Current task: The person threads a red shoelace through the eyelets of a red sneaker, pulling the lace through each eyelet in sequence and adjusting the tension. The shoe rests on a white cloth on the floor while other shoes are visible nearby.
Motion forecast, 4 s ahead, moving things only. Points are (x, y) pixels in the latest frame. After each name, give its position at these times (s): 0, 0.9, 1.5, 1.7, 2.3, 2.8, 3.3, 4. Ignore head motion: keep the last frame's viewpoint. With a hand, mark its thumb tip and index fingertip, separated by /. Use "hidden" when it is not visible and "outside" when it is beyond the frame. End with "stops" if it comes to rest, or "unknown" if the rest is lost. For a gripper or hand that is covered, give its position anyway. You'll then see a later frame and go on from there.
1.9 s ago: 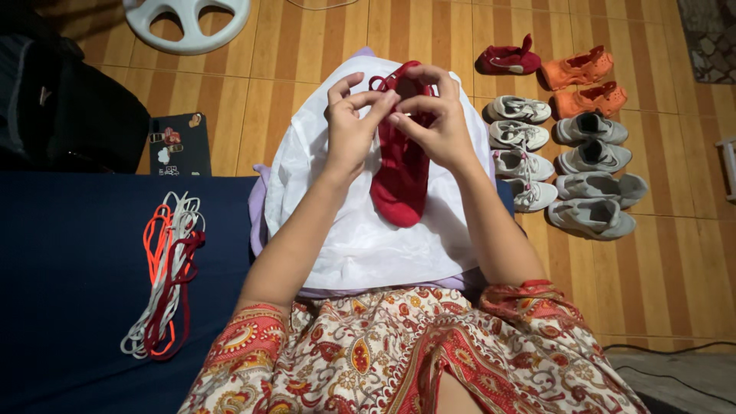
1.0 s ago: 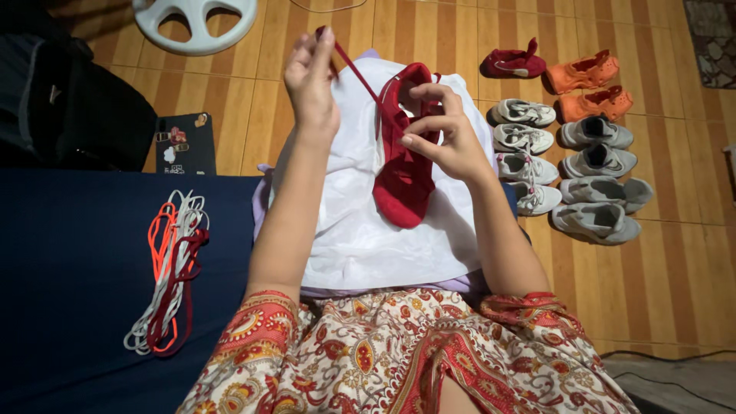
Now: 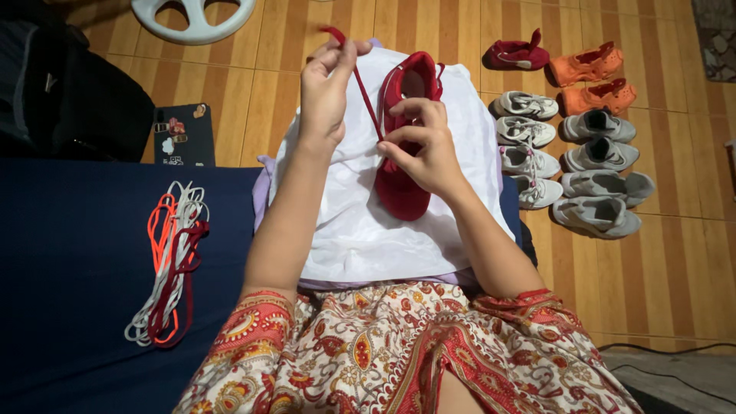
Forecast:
red shoelace: (366, 98) (376, 179) (384, 172) (386, 164) (389, 159) (392, 157) (392, 157) (407, 149)
left hand: (350, 45)/(364, 52) (373, 138)/(374, 148) (385, 164)/(385, 171) (393, 154)/(393, 146) (389, 146)/(383, 148) (398, 142)/(389, 142) (419, 108)/(415, 109) (422, 132)/(417, 123)
right hand: (381, 150)/(388, 144) (407, 182)/(406, 161) (409, 155)/(408, 151) (403, 153)/(405, 149) (414, 148)/(414, 138) (410, 148)/(411, 136) (417, 141)/(421, 133) (443, 112)/(445, 103)

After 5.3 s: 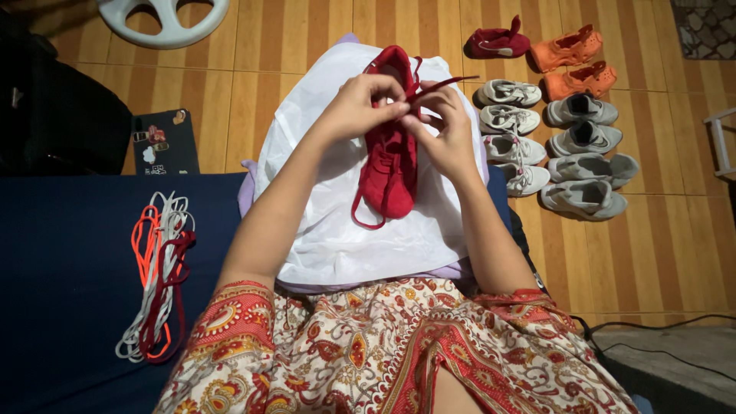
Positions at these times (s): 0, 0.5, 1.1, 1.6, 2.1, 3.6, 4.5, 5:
left hand: (403, 111)/(397, 105) (408, 98)/(405, 95) (399, 106)/(399, 101) (398, 128)/(394, 118) (416, 96)/(410, 90) (399, 113)/(396, 105) (394, 85)/(388, 86) (394, 81)/(386, 79)
right hand: (407, 119)/(415, 107) (391, 131)/(412, 95) (396, 133)/(410, 97) (422, 97)/(420, 95) (397, 128)/(405, 118) (415, 108)/(417, 102) (407, 119)/(405, 113) (415, 123)/(409, 108)

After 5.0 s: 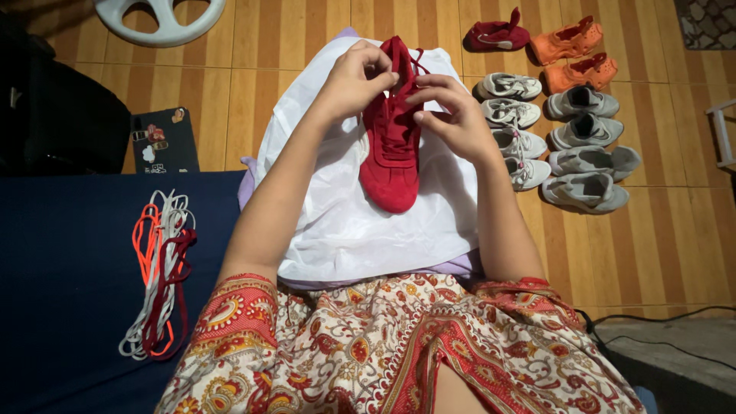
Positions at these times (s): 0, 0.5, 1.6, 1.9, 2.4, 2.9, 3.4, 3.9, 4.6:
red shoelace: (399, 101) (397, 99) (440, 121) (439, 111) (435, 115) (432, 127) (434, 112) (440, 117) (428, 136)
left hand: (394, 76)/(387, 74) (396, 76)/(395, 74) (431, 151)/(424, 141) (426, 130)/(418, 128) (411, 167)/(406, 161) (438, 143)/(428, 135) (434, 127)/(426, 125) (427, 185)/(416, 178) (435, 123)/(425, 119)
right hand: (416, 118)/(409, 103) (403, 130)/(393, 110) (448, 145)/(454, 135) (443, 133)/(437, 130) (443, 124)/(431, 124) (431, 145)/(431, 144) (438, 143)/(428, 136) (446, 124)/(438, 125) (424, 170)/(422, 172)

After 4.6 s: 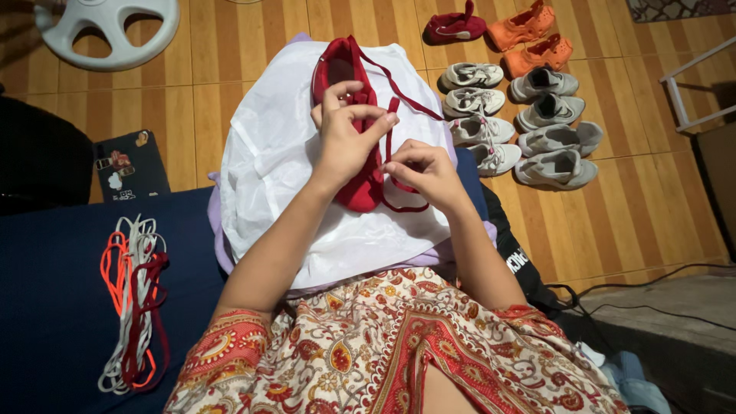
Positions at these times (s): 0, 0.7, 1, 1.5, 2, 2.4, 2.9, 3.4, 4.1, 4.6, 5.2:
red shoelace: (390, 136) (400, 137) (400, 132) (388, 160) (387, 160) (384, 156) (375, 143) (369, 140) (360, 130) (361, 127) (351, 119)
left hand: (394, 122)/(384, 118) (399, 165)/(392, 162) (375, 135)/(370, 130) (361, 140)/(364, 136) (364, 142)/(365, 134) (365, 140)/(361, 137) (353, 121)/(349, 120) (345, 92)/(341, 89) (353, 102)/(342, 104) (360, 128)/(346, 110) (350, 103)/(340, 101)
right hand: (390, 169)/(389, 171) (405, 120)/(397, 120) (404, 120)/(400, 111) (384, 138)/(387, 140) (380, 139)/(385, 137) (377, 137)/(382, 135) (376, 115)/(373, 108) (365, 133)/(366, 120) (364, 117)/(362, 108) (362, 122)/(364, 109) (369, 127)/(366, 114)

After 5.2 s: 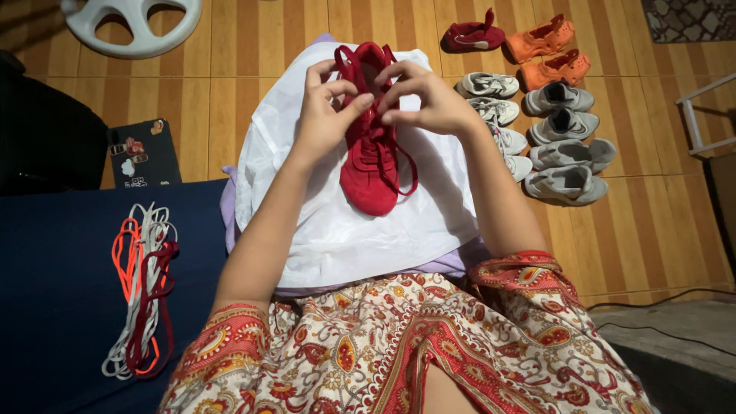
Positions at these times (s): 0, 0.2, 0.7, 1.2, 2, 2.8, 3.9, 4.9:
red shoelace: (368, 115) (363, 101) (372, 108) (361, 91) (363, 83) (380, 85) (387, 115) (384, 114)
left hand: (369, 99)/(358, 97) (367, 90)/(358, 91) (386, 131)/(379, 120) (372, 94)/(366, 89) (374, 89)/(362, 87) (371, 135)/(369, 122) (377, 149)/(374, 143) (363, 145)/(360, 130)
right hand: (387, 124)/(384, 111) (383, 130)/(384, 118) (380, 102)/(380, 94) (383, 127)/(386, 116) (387, 124)/(385, 112) (384, 100)/(393, 95) (402, 158)/(394, 146) (407, 159)/(394, 148)

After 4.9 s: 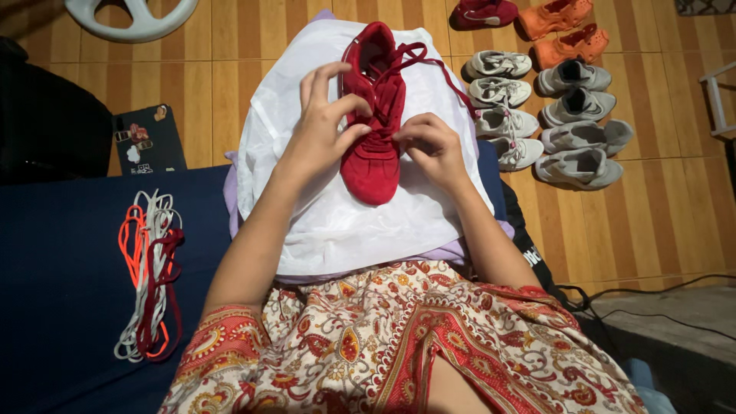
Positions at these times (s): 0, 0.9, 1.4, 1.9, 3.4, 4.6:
red shoelace: (389, 101) (387, 87) (385, 90) (358, 106) (361, 94) (358, 95)
left hand: (367, 133)/(363, 118) (367, 87)/(362, 80) (383, 96)/(374, 89) (345, 94)/(337, 97) (346, 96)/(354, 95) (351, 100)/(359, 99)
right hand: (411, 148)/(399, 136) (391, 111)/(398, 103) (388, 123)/(387, 113) (395, 135)/(394, 118) (379, 134)/(377, 122) (351, 125)/(358, 111)

